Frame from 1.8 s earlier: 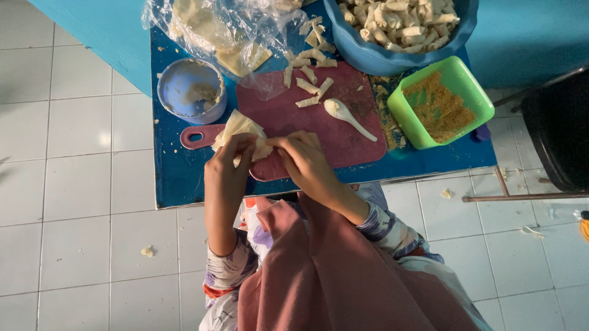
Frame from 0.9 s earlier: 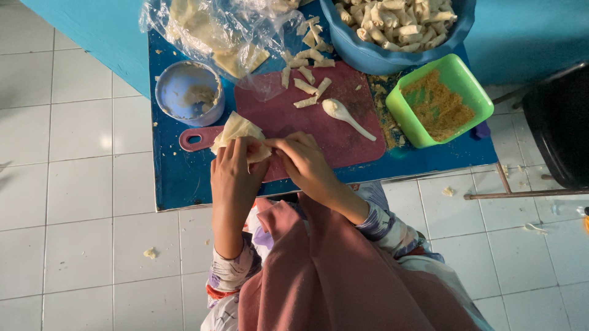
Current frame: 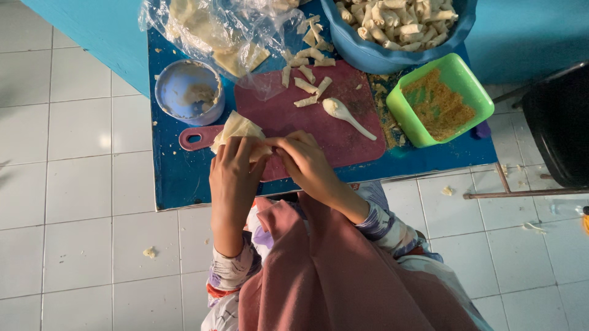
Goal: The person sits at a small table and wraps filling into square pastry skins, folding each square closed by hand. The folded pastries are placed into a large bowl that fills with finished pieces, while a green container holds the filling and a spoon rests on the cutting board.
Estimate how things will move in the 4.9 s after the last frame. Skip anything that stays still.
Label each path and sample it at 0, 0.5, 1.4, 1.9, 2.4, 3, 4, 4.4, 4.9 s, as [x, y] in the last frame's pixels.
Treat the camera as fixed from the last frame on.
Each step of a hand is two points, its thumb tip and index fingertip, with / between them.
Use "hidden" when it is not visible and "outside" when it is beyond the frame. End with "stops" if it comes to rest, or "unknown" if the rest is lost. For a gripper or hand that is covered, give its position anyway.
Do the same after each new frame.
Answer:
white plastic spoon: [346, 117] [346, 117] [346, 117] [343, 113] [335, 112] [321, 126] [341, 112] stops
thin pastry skin: hidden [240, 143] [173, 146] [269, 138] [315, 135] [311, 142] stops
left hand: [267, 157]/[257, 146] [234, 138]/[228, 135] [144, 150]/[142, 147] [262, 140]/[257, 136] [323, 144]/[320, 134] [295, 151]/[296, 142] [293, 147]/[286, 143] [299, 143]/[290, 134] [292, 143]/[290, 138]
right hand: [280, 152]/[267, 139] [277, 159]/[263, 147] [247, 173]/[243, 148] [343, 126]/[344, 111] [353, 129]/[337, 113] [321, 140]/[323, 133] [421, 100]/[427, 101] [420, 118]/[417, 115] [438, 100]/[438, 101]

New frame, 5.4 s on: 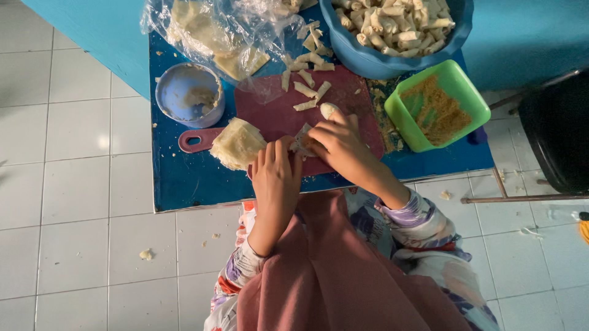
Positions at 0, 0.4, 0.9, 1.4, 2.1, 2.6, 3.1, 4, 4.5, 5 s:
thin pastry skin: [302, 141] [302, 141] [314, 140] [312, 140] [310, 140] [308, 138] [307, 135] [308, 137] stops
left hand: [298, 152]/[290, 141] [298, 151]/[291, 139] [304, 148]/[302, 144] [301, 156]/[308, 139] [305, 150]/[303, 137] [305, 161]/[301, 147] [303, 149]/[301, 145] [299, 158]/[302, 146] [304, 150]/[303, 140] [301, 151]/[300, 142]
right hand: [307, 148]/[307, 141] [308, 150]/[306, 141] [329, 141]/[332, 134] [322, 140]/[326, 132] [316, 146]/[314, 140] [318, 160]/[309, 150] [313, 153]/[310, 143] [318, 156]/[312, 146] stops

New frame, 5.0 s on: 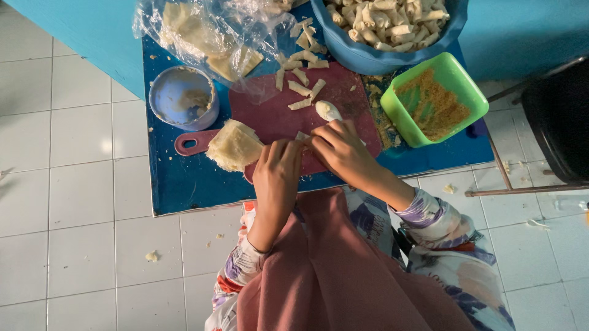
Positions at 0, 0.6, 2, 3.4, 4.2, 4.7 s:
thin pastry skin: hidden hidden hidden hidden [274, 138] [310, 133]
torn pastry skin: hidden hidden hidden hidden [243, 143] [264, 136]
left hand: [299, 149]/[298, 140] [303, 151]/[299, 135] [254, 148]/[250, 131] [242, 145]/[238, 140] [232, 142]/[228, 134] [258, 136]/[251, 128]
right hand: [317, 151]/[310, 140] [314, 152]/[306, 140] [303, 138]/[299, 129] [294, 153]/[281, 139] [302, 143]/[291, 130] [319, 128]/[314, 117]

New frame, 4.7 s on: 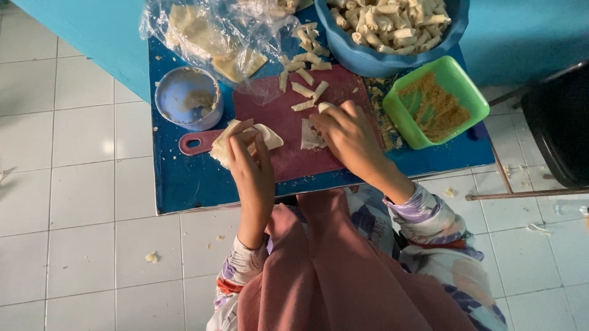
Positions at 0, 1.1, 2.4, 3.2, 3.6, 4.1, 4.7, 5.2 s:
white plastic spoon: [327, 109] [335, 119] [340, 104] [343, 110] stops
thin pastry skin: [312, 135] [314, 119] [323, 139] [319, 141] stops
torn pastry skin: [267, 137] [260, 157] stops
left hand: [261, 137]/[254, 129] [315, 128]/[309, 121] [314, 162]/[321, 147] [305, 151]/[293, 140] [307, 147]/[298, 142] [312, 143]/[302, 140] [311, 150]/[295, 140] [309, 154]/[295, 154]
right hand: [320, 130]/[316, 119] [342, 131]/[341, 115] [350, 121]/[344, 110] [414, 122]/[437, 128] [423, 129]/[435, 130] [430, 117]/[429, 117] [327, 140]/[328, 134] [318, 149]/[319, 141]

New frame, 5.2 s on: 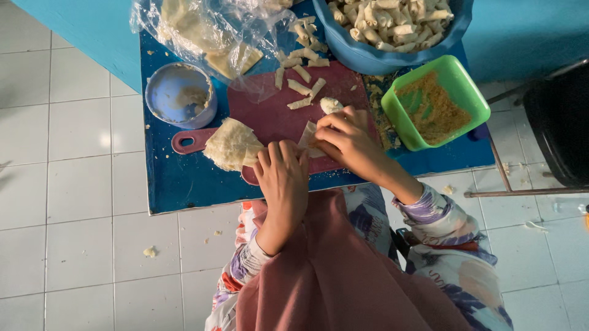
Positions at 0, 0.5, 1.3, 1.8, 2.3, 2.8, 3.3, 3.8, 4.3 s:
thin pastry skin: [311, 141] [315, 141] [314, 134] [313, 131] [313, 132] [312, 127] [311, 125] [305, 125] [306, 128]
left hand: [306, 151]/[292, 152] [299, 149]/[290, 150] [315, 148]/[305, 144] [313, 144]/[304, 142] [308, 139]/[302, 127] [305, 142]/[305, 128] [303, 141]/[303, 123] [299, 147]/[298, 125] [243, 164]/[240, 142]
right hand: [316, 147]/[317, 139] [331, 142]/[337, 135] [324, 150]/[318, 144] [321, 144]/[318, 136] [322, 142]/[317, 133] [324, 137]/[318, 127] [322, 137]/[317, 123] [319, 137]/[309, 117] [314, 130]/[317, 123]

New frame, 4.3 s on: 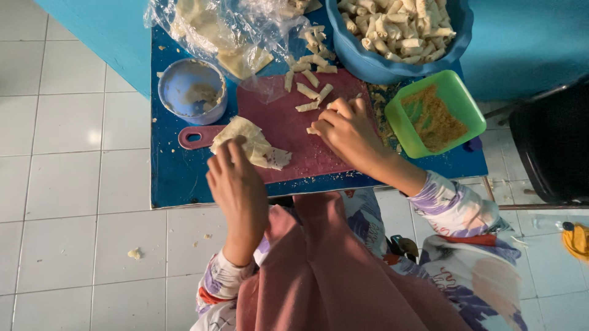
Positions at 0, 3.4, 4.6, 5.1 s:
clear plastic bag of pastry scraps: hidden [357, 24] [360, 85] [367, 64]
left hand: [245, 164]/[243, 142] [340, 67]/[347, 55] [285, 114]/[308, 107] [283, 116]/[313, 100]
right hand: [315, 136]/[319, 129] outside [380, 49]/[363, 41] [373, 34]/[375, 24]

